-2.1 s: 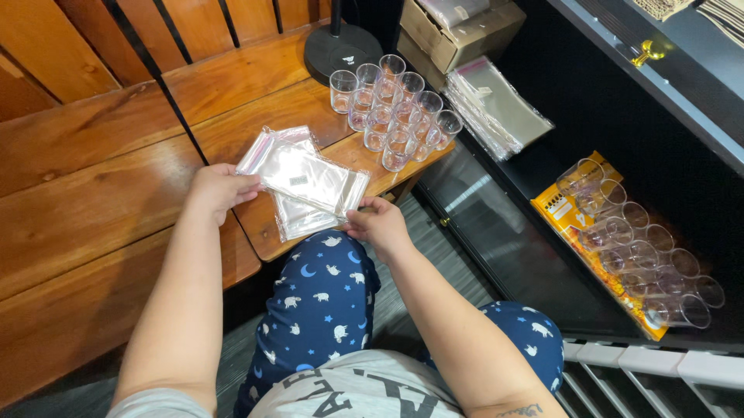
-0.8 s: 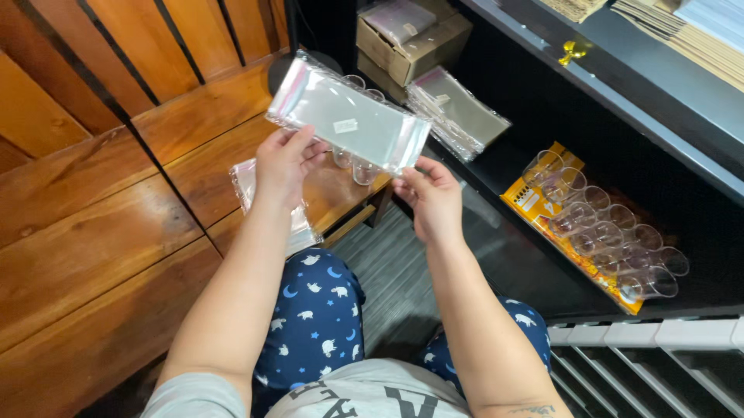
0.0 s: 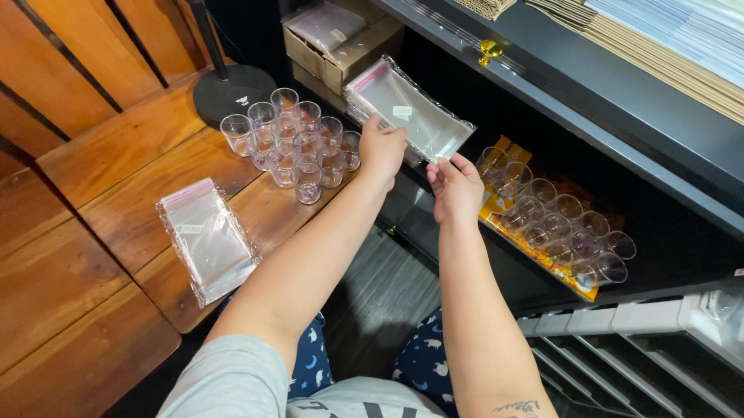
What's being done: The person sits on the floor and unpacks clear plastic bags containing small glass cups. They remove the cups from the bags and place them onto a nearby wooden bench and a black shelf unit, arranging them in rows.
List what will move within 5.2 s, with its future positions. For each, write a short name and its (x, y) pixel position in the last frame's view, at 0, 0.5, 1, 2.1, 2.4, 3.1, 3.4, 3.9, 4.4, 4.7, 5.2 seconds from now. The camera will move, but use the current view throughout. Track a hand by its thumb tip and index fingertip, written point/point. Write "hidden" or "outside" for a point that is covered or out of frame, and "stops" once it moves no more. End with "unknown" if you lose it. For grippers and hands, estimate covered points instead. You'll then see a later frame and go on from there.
pack of clear plastic bags with pink strip: (208, 240) (208, 240) (208, 240) (208, 240) (223, 234) (225, 226) (227, 225) (228, 216) (212, 187) (271, 130) (405, 88)
left hand: (406, 126)/(378, 118) (423, 131)/(391, 116) (420, 131)/(389, 118) (225, 167)/(221, 152) (188, 198)/(172, 181) (194, 218)/(164, 201) (180, 213)/(168, 206) (177, 213)/(162, 208) (149, 188)/(132, 181) (218, 127)/(204, 123) (370, 89)/(358, 88)
right hand: (442, 158)/(448, 154) (441, 151)/(447, 148) (432, 143)/(437, 145) (321, 211)/(324, 208) (267, 255)/(276, 246) (271, 242)/(293, 230) (255, 257)/(272, 256) (265, 251)/(280, 238) (265, 229)/(273, 214) (328, 176)/(334, 161) (450, 132)/(455, 126)

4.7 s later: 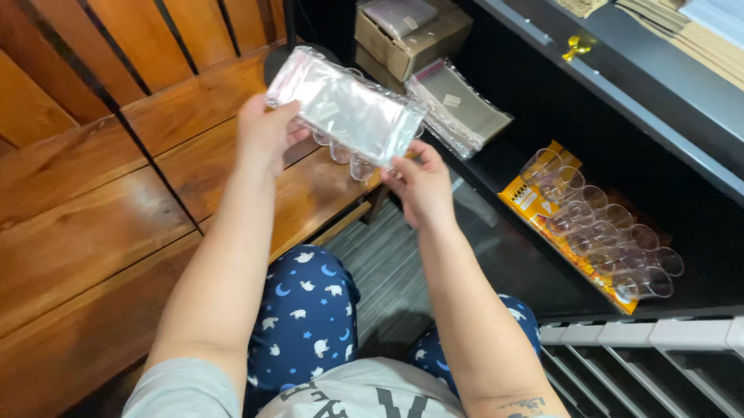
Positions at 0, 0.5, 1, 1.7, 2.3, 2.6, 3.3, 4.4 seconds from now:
pack of clear plastic bags with pink strip: (345, 108) (474, 84) (465, 99) (468, 101) (462, 106) stops
small clear glass cup: (363, 166) (363, 166) (363, 166) (363, 166) (363, 166) (363, 166) (366, 168) (472, 169)
left hand: (297, 100)/(282, 95) (442, 81)/(427, 79) (431, 88)/(427, 91) (455, 94)/(436, 93) (395, 108)/(390, 95) (349, 161)/(349, 153) (366, 186)/(354, 165) (468, 187)/(459, 165)
right hand: (394, 159)/(401, 145) (512, 132)/(517, 127) (495, 135)/(502, 135) (489, 137)/(497, 138) (470, 144)/(476, 141) (400, 175)/(408, 167) (360, 188)/(376, 170) (466, 183)/(483, 177)

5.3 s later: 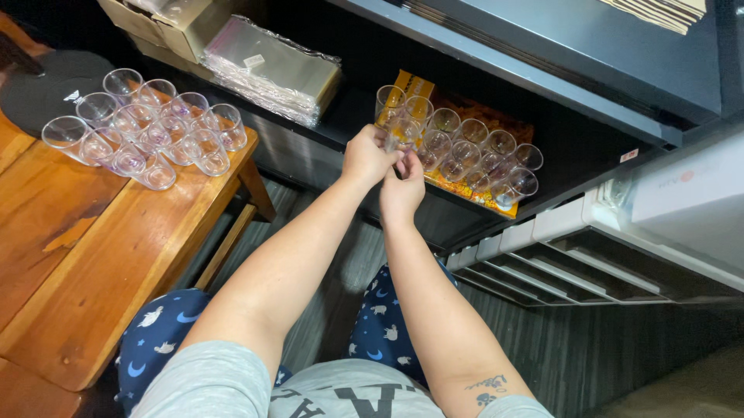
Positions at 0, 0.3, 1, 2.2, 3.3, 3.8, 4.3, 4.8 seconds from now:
small clear glass cup: (208, 152) (208, 152) (208, 152) (209, 154) (302, 141) (368, 130) (378, 128) (381, 126)
left hand: (399, 156)/(387, 138) (404, 154)/(392, 137) (368, 164)/(361, 153) (211, 186)/(187, 158) (295, 172)/(284, 140) (363, 153)/(360, 126) (375, 142)/(367, 123) (381, 140)/(371, 120)
right hand: (386, 156)/(407, 149) (387, 158)/(411, 151) (359, 164)/(374, 156) (214, 174)/(228, 146) (297, 160)/(318, 143) (364, 155)/(381, 137) (371, 157)/(387, 141) (371, 156)/(392, 140)

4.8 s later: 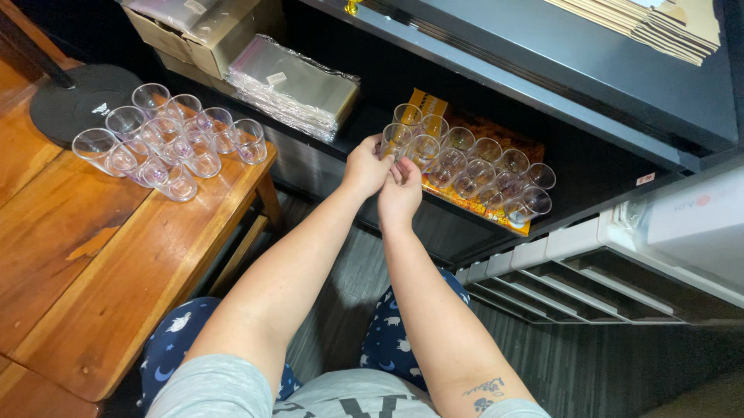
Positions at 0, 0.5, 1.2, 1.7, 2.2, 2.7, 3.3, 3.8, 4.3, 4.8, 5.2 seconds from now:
small clear glass cup: (249, 142) (249, 142) (249, 142) (241, 139) (249, 144) (321, 143) (350, 142) (357, 137) (365, 130) (375, 126) (374, 125)
left hand: (394, 155)/(384, 135) (367, 166)/(356, 147) (248, 167)/(231, 154) (243, 161)/(220, 137) (250, 163)/(230, 143) (306, 171)/(301, 137) (341, 163)/(338, 132) (344, 157)/(340, 130) (355, 136)/(353, 129) (359, 137)/(357, 132) (344, 158)/(340, 147)
right hand: (384, 170)/(404, 156) (373, 176)/(386, 164) (269, 176)/(280, 163) (242, 160)/(264, 133) (242, 160)/(260, 139) (311, 159)/(333, 145) (346, 161)/(362, 144) (348, 162)/(366, 144) (346, 161)/(354, 137) (349, 151)/(363, 133) (318, 162)/(330, 146)

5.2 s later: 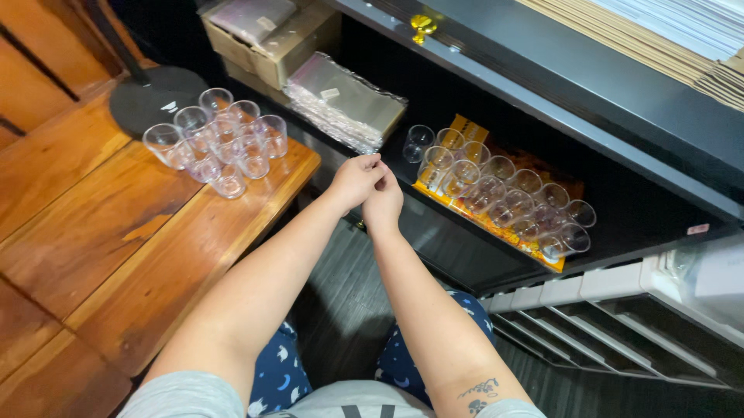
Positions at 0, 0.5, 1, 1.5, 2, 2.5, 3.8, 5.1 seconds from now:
small clear glass cup: (224, 176) (224, 176) (224, 176) (218, 177) (220, 182) (252, 176) (393, 160) (399, 150)
left hand: (386, 171)/(384, 161) (292, 187)/(288, 169) (211, 200)/(193, 186) (219, 207)/(200, 182) (222, 203)/(203, 183) (258, 199)/(240, 177) (400, 173)/(383, 154) (396, 172)/(386, 159)
right hand: (364, 172)/(376, 158) (288, 190)/(292, 169) (234, 210)/(247, 182) (223, 205)/(234, 177) (221, 204)/(234, 180) (253, 203)/(267, 181) (387, 181)/(407, 165) (384, 186)/(401, 164)

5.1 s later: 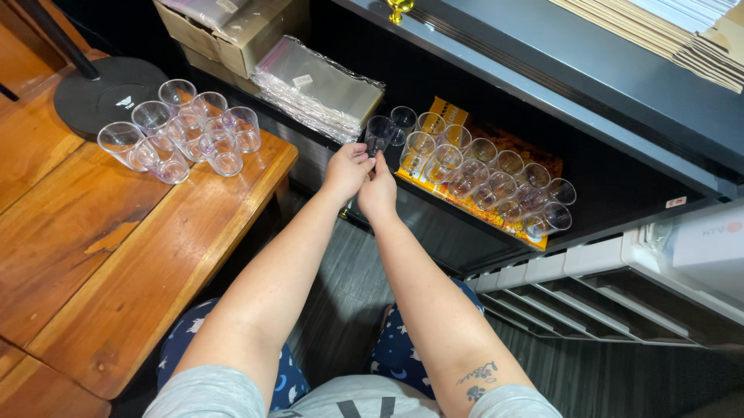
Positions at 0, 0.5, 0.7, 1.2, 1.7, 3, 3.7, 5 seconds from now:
small clear glass cup: (222, 153) (222, 153) (222, 153) (222, 153) (218, 146) outside outside outside
left hand: (377, 160)/(365, 146) (351, 168)/(349, 161) (320, 175)/(317, 163) (224, 175)/(212, 164) (216, 177)/(192, 152) (395, 3)/outside outside (388, 52)/outside
right hand: (365, 174)/(381, 151) (335, 181)/(350, 158) (304, 186)/(318, 162) (241, 187)/(252, 160) (216, 173)/(235, 141) outside outside outside

